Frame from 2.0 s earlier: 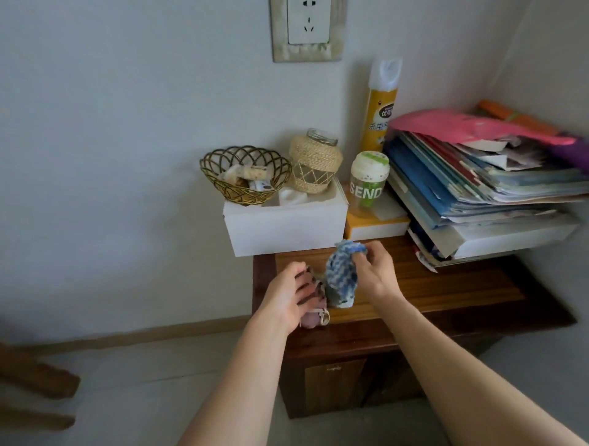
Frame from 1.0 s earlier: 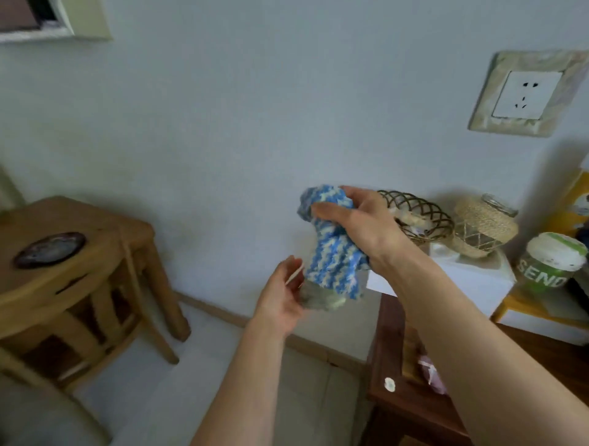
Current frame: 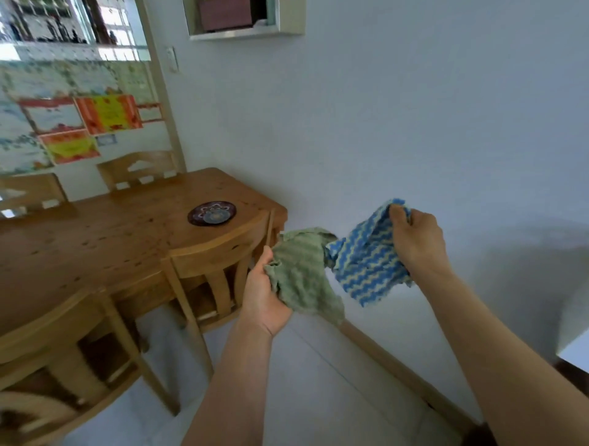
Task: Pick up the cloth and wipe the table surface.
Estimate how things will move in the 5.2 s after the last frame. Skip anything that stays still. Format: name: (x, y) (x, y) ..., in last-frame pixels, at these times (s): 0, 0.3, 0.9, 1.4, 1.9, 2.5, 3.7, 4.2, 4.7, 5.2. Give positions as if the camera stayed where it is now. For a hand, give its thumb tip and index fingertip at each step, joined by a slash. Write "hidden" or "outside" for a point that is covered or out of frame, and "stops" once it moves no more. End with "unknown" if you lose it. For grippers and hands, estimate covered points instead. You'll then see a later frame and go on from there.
blue and white zigzag cloth: (370, 255) (313, 243) (229, 254) (258, 210) (254, 172) (253, 195) (236, 199) (247, 199) (247, 194) (243, 192)
green cloth: (304, 274) (264, 289) hidden hidden hidden hidden (231, 193) (236, 198) (242, 204) (237, 203)
left hand: (272, 247)/(304, 247) (235, 266)/(269, 265) (198, 242)/(222, 235) (243, 187)/(261, 191) (242, 166)/(241, 166) (241, 181)/(235, 185) (224, 205)/(214, 204) stops
right hand: (396, 205)/(394, 231) (305, 198)/(301, 213) (246, 226)/(249, 232) (256, 185)/(256, 194) (260, 153)/(262, 158) (254, 182)/(261, 183) (231, 199)/(222, 197) (244, 195)/(237, 192) (238, 201)/(237, 199) (234, 202)/(234, 197)

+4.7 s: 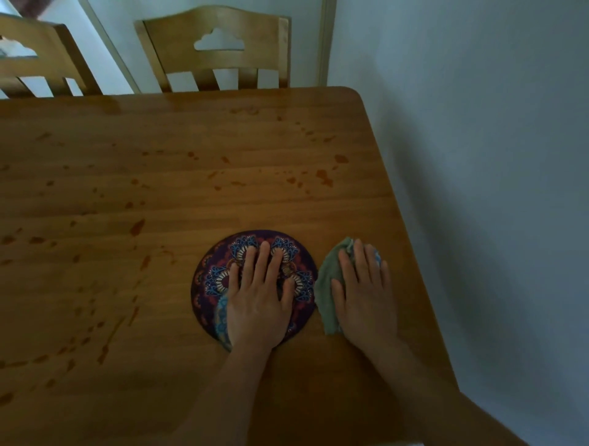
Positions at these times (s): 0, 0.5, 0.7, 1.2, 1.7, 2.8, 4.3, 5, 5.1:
blue and white zigzag cloth: (375, 260) (367, 249) (398, 292) (347, 373) (338, 378) (148, 343) (102, 248) (113, 301) (114, 302)
green cloth: (342, 285) (334, 273) (364, 327) (323, 357) (297, 364) (107, 338) (65, 243) (106, 351) (101, 347)
left hand: (289, 277)/(276, 249) (290, 279)/(276, 252) (289, 276)/(276, 249) (278, 270)/(276, 246) (342, 418)/(350, 371) (171, 349)/(170, 311) (123, 242)/(113, 217) (104, 319)/(119, 290) (100, 309)/(111, 297)
right hand: (336, 278)/(345, 251) (325, 274)/(337, 243) (358, 330)/(368, 291) (340, 335)/(348, 300) (361, 311)/(367, 289) (208, 272)/(223, 277) (202, 278)/(215, 265) (117, 317)/(132, 297) (126, 297)/(127, 295)

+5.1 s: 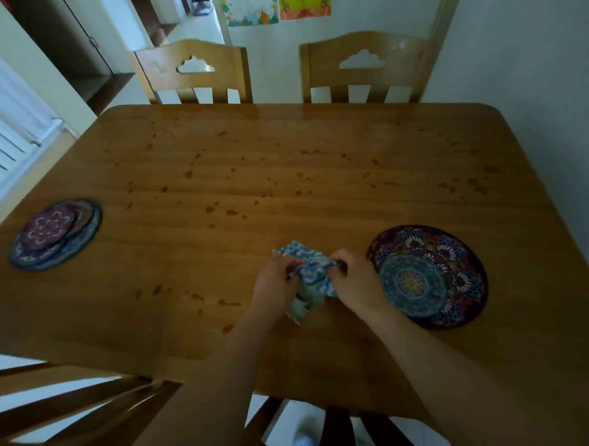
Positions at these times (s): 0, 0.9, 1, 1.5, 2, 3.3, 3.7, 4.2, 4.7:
blue and white zigzag cloth: (310, 268) (297, 284) (300, 301) (277, 272) (306, 266) (222, 286) (222, 266) (175, 311) (186, 269)
green cloth: (304, 302) (301, 245) (301, 245) (278, 223) (330, 220) (245, 235) (235, 219) (205, 259) (189, 218)
left hand: (295, 272)/(301, 264) (282, 253)/(283, 290) (284, 265)/(279, 289) (318, 256)/(307, 230) (355, 253)/(356, 235) (258, 267)/(255, 246) (257, 244)/(250, 225) (217, 302)/(226, 277) (223, 247)/(221, 226)
right hand: (328, 264)/(325, 263) (312, 320)/(306, 302) (313, 300)/(313, 300) (355, 258)/(373, 237) (362, 257)/(379, 239) (362, 257)/(379, 235) (362, 258)/(379, 236) (280, 271)/(288, 250) (282, 270)/(288, 249)

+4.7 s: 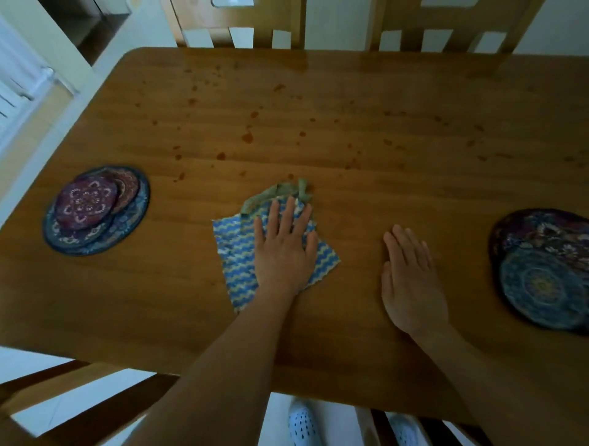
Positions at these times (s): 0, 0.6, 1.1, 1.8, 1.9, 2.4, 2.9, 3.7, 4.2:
blue and white zigzag cloth: (267, 256) (208, 287) (330, 224) (415, 255) (426, 259) (427, 230) (346, 250) (403, 256) (373, 276)
green cloth: (276, 195) (188, 233) (348, 164) (412, 190) (422, 194) (473, 215) (371, 213) (444, 232) (413, 275)
left hand: (312, 230)/(304, 203) (235, 255)/(211, 238) (374, 203)/(367, 179) (401, 186)/(429, 216) (402, 190)/(403, 198) (319, 218)/(307, 189) (313, 210)/(304, 191) (313, 218)/(301, 193) (314, 217)/(302, 192)
right hand: (389, 260)/(389, 234) (386, 262)/(389, 238) (388, 265)/(390, 238) (429, 217)/(426, 212) (444, 217)/(441, 215) (426, 211)/(443, 202) (334, 257)/(338, 226) (387, 249)/(393, 222) (349, 284)/(359, 263)

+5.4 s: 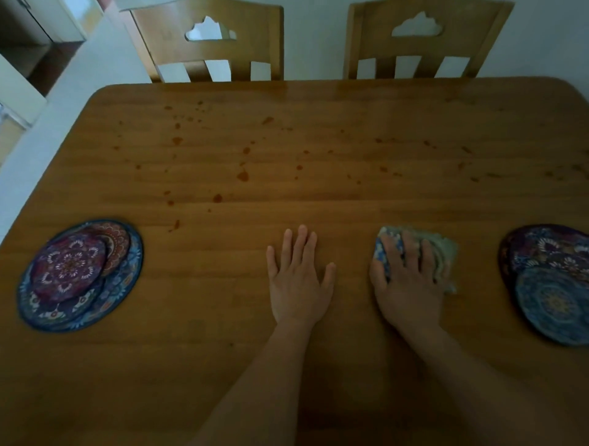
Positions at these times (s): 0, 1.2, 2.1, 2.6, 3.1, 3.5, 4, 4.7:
blue and white zigzag cloth: (393, 257) (208, 331) (221, 356) (276, 383) (148, 389) (190, 365) (20, 388) (16, 419)
green cloth: (428, 255) (229, 291) (242, 317) (303, 352) (172, 338) (218, 340) (53, 352) (45, 375)
left hand: (329, 259)/(310, 230) (176, 300)/(186, 273) (188, 303)/(190, 273) (147, 369)/(143, 318) (146, 354)/(150, 317) (82, 354)/(113, 335) outside outside
right hand: (378, 261)/(386, 237) (192, 353)/(187, 318) (213, 381)/(204, 339) (264, 415)/(260, 364) (127, 417)/(133, 362) (171, 388)/(189, 340) outside/(19, 367) outside/(21, 398)

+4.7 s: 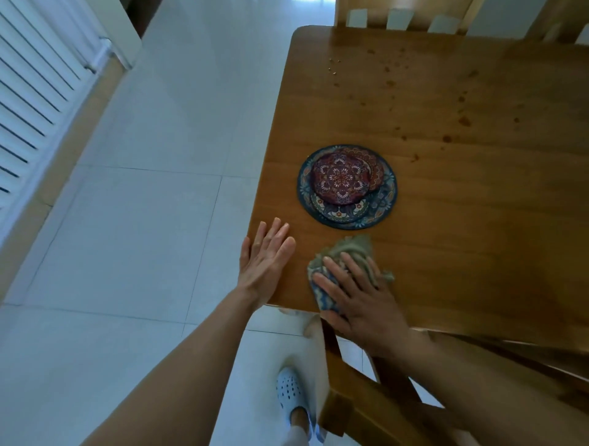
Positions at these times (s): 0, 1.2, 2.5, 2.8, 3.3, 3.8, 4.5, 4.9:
blue and white zigzag cloth: (331, 287) (444, 235) (253, 168) (285, 128) (298, 148) (322, 103) (328, 75) (345, 118)
green cloth: (352, 257) (475, 211) (258, 197) (264, 126) (271, 139) (303, 88) (311, 62) (354, 95)
left hand: (291, 238)/(288, 220) (380, 223)/(370, 180) (265, 175)/(267, 170) (294, 158)/(293, 129) (310, 148)/(316, 140) (337, 99)/(340, 84) (341, 72)/(341, 57) (352, 125)/(371, 112)
right hand: (324, 308)/(322, 275) (434, 231)/(434, 204) (287, 156)/(269, 147) (332, 145)/(325, 139) (342, 165)/(351, 160) (342, 162)/(349, 159) (344, 152)/(351, 157) (344, 151)/(351, 156)

